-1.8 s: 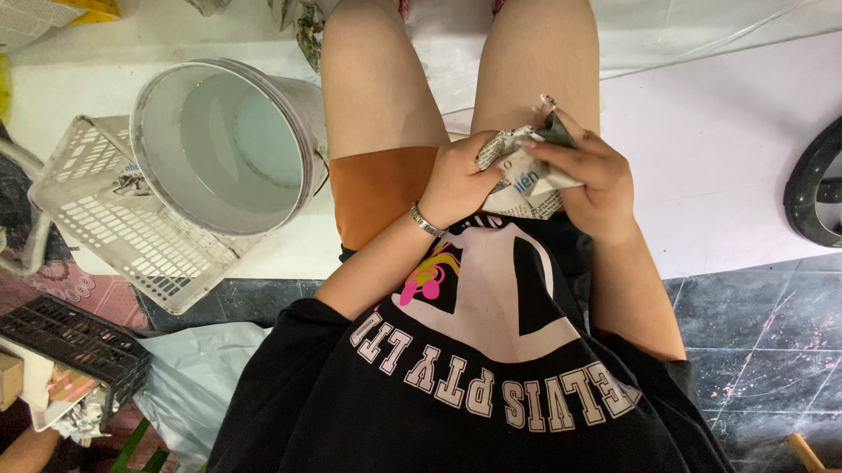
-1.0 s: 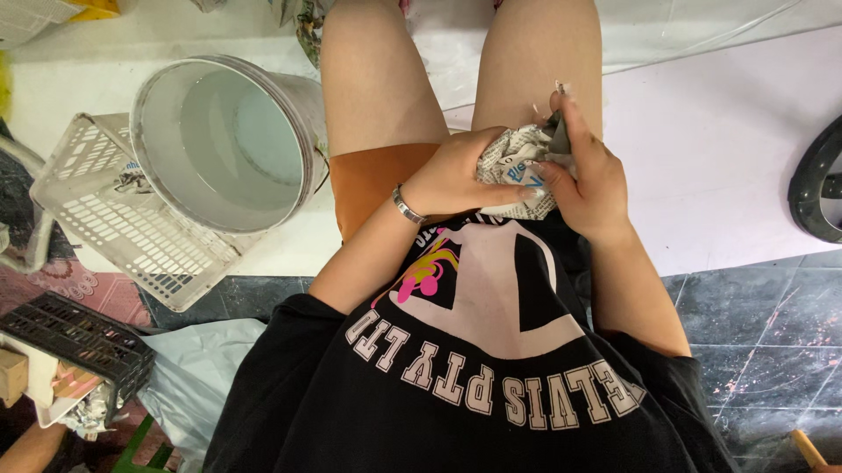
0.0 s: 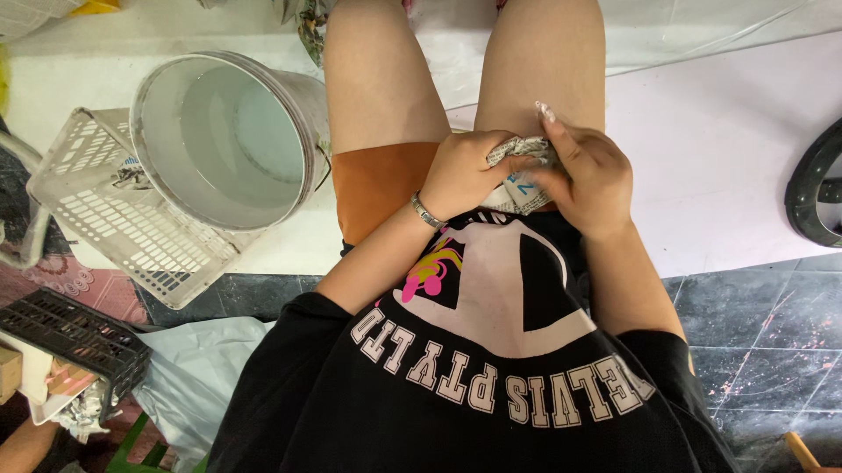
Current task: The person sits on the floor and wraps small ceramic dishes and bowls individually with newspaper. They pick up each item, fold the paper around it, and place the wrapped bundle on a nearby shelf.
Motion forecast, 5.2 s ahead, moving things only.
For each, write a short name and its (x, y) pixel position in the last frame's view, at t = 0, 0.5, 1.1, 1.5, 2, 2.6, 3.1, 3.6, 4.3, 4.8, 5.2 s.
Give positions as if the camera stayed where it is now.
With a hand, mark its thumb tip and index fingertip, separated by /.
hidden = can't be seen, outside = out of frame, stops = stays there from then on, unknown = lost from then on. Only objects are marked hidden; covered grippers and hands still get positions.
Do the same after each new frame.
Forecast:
newspaper-wrapped dish: (522, 177) (523, 183) (524, 182) (528, 185) (529, 167) (553, 132) (567, 141) (557, 187) (563, 158) (551, 156) (552, 151)
left hand: (531, 160)/(525, 144) (530, 171)/(522, 154) (533, 148)/(531, 140) (532, 152)/(529, 142) (508, 112)/(518, 78) (529, 119)/(517, 125) (540, 200)/(546, 120) (544, 218)/(566, 213) (536, 164)/(546, 157) (506, 140)/(526, 146) (508, 139)/(530, 132)
right hand: (529, 169)/(549, 118) (539, 163)/(527, 137) (548, 139)/(537, 127) (552, 146)/(555, 99) (567, 127)/(554, 120) (614, 110)/(597, 89) (623, 105)/(602, 88) (605, 128)/(559, 116) (647, 105)/(602, 136) (629, 104)/(589, 138) (628, 100)/(581, 137)

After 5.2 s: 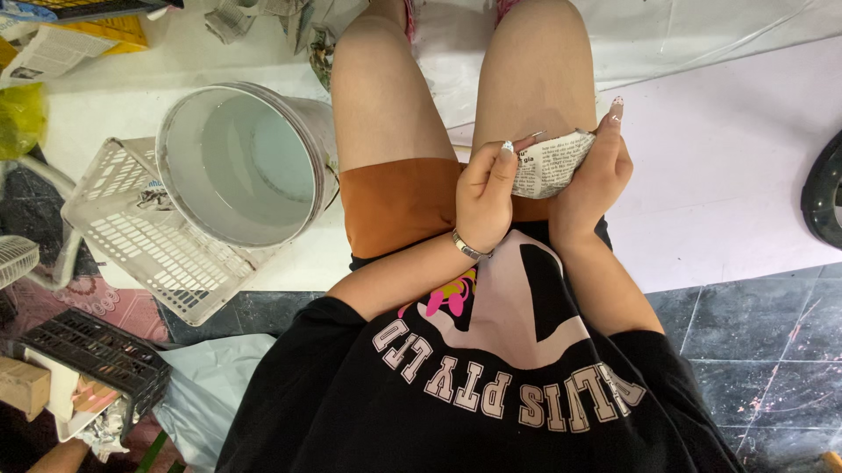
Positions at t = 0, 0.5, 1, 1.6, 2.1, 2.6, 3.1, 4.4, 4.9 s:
newspaper-wrapped dish: (550, 164) (544, 160) (547, 159) (509, 151) (520, 168) (526, 172) (537, 156) (493, 135) (469, 126)
left hand: (508, 153)/(529, 147) (504, 149)/(513, 168) (505, 148)/(510, 174) (460, 117)/(469, 146) (494, 135)/(488, 158) (505, 144)/(490, 166) (497, 145)/(496, 127) (442, 131)/(471, 123) (427, 127)/(447, 113)
right hand: (621, 115)/(577, 151) (607, 114)/(565, 129) (623, 108)/(583, 147) (572, 125)/(538, 124) (568, 118)/(551, 155) (578, 120)/(554, 158) (600, 110)/(566, 125) (561, 112)/(528, 102) (516, 113)/(504, 92)

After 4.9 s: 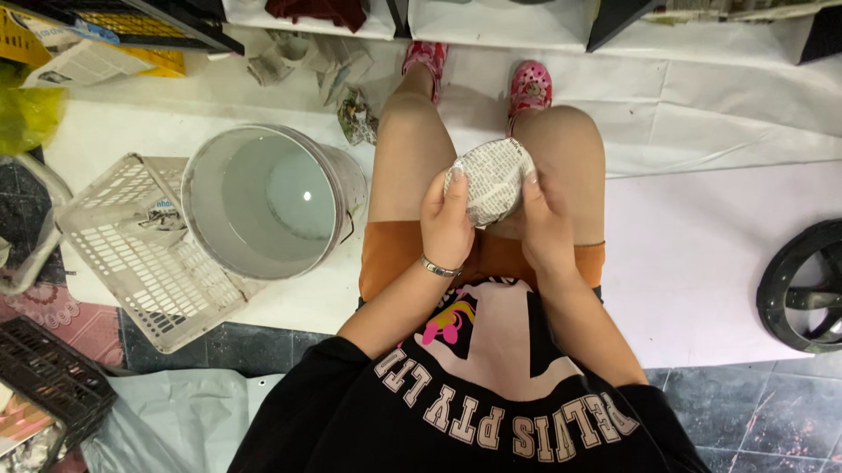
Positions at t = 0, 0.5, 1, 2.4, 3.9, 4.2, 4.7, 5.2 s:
newspaper-wrapped dish: (491, 180) (514, 116) hidden hidden hidden hidden hidden hidden
left hand: (456, 175)/(474, 166) (429, 141)/(465, 120) (445, 135)/(484, 123) (469, 141)/(496, 135) (474, 144)/(499, 136) stops
right hand: (533, 175)/(521, 157) (557, 123)/(536, 120) outside outside (517, 6)/outside (514, 3)/outside (508, 8)/outside (516, 2)/outside

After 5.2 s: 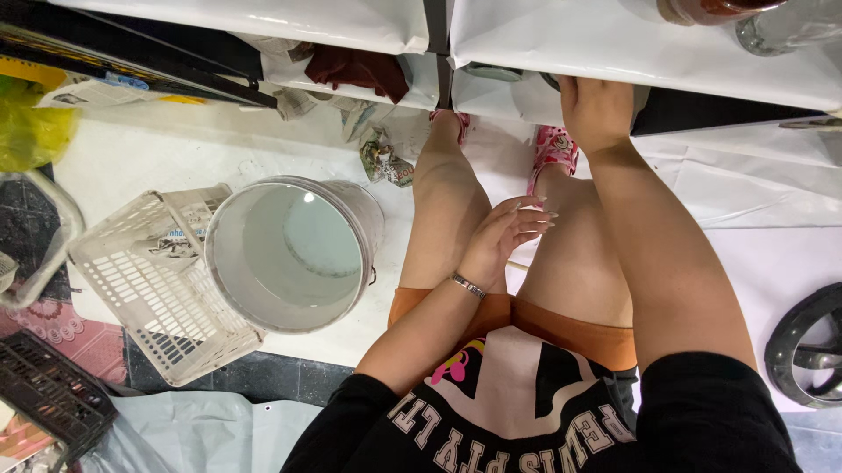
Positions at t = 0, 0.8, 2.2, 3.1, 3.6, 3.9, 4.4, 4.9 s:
small white dish with dark rim: hidden hidden (525, 227) (509, 228) (510, 242) (561, 319) (527, 312) (523, 297)
newspaper sheet with blue headline: (810, 122) (810, 122) (810, 122) (777, 117) (762, 247) (654, 327) (610, 287) (601, 266)
left hand: (513, 210)/(535, 201) (511, 209)/(535, 201) (514, 222)/(526, 214) (501, 223)/(506, 211) (499, 221)/(515, 217) (559, 291)/(577, 278) (515, 285)/(533, 293) (511, 275)/(531, 278)
right hand: (566, 72)/(571, 51) (575, 67)/(573, 57) (535, 277)/(532, 260) (741, 94)/(752, 80) (771, 278)/(770, 253) (697, 288)/(694, 278) (642, 272)/(634, 249) (570, 370)/(605, 297)

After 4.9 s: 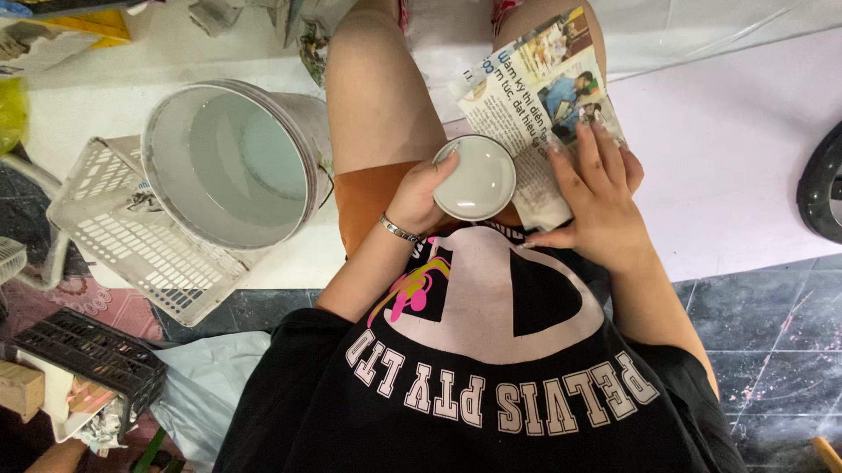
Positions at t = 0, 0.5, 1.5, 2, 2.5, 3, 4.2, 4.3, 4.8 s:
small white dish with dark rim: (472, 177) (470, 179) (406, 170) (551, 153) (534, 128) (543, 133) hidden hidden hidden
newspaper sheet with blue headline: (542, 116) (544, 100) (562, 88) (516, 94) (539, 107) (561, 108) (524, 102) (517, 105) (517, 101)
left hand: (451, 155)/(479, 154) (451, 155)/(475, 154) (397, 145)/(405, 139) (520, 128)/(530, 129) (518, 112)/(512, 102) (533, 110)/(516, 121) (529, 121)/(526, 93) (533, 132)/(520, 95) (527, 124)/(520, 98)
right hand: (525, 244)/(556, 154) (579, 176)/(573, 161) (676, 124)/(672, 145) (619, 154)/(618, 170) (628, 178)/(622, 179) (623, 204)/(622, 187) (576, 186)/(543, 175) (566, 185)/(535, 176) (548, 181)/(544, 168)

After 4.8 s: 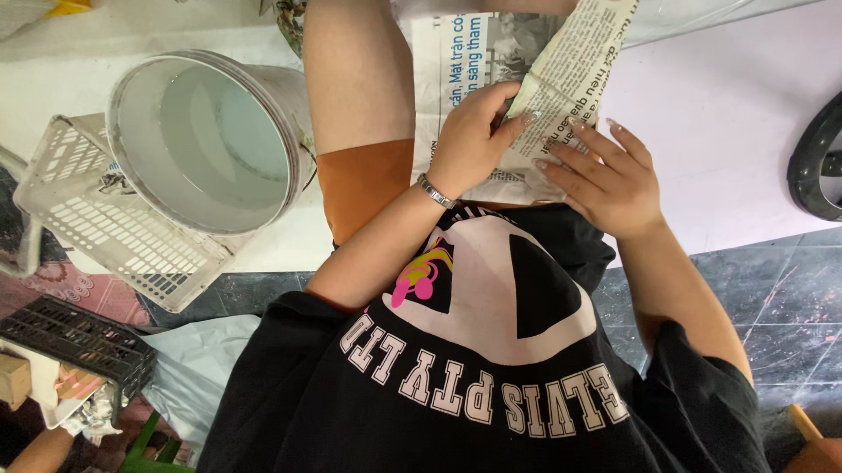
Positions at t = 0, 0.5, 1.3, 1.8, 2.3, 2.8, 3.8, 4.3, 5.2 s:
newspaper sheet with blue headline: (520, 100) (519, 97) (558, 74) (539, 92) (561, 106) (557, 105) (539, 107) stops
left hand: (529, 119)/(522, 91) (530, 121)/(520, 96) (540, 199)/(535, 165) (515, 145)/(525, 138) (522, 160)/(536, 158) (518, 158)/(529, 154) (515, 152)/(522, 145) (507, 159)/(517, 155) (520, 151)/(527, 144)
right hand: (551, 179)/(547, 166) (554, 155)/(604, 92) (595, 145)/(572, 136) (570, 156)/(587, 153) (581, 193)/(573, 151) (612, 147)/(597, 123) (583, 162)/(588, 136) (530, 189)/(530, 162) (519, 214)/(521, 177)

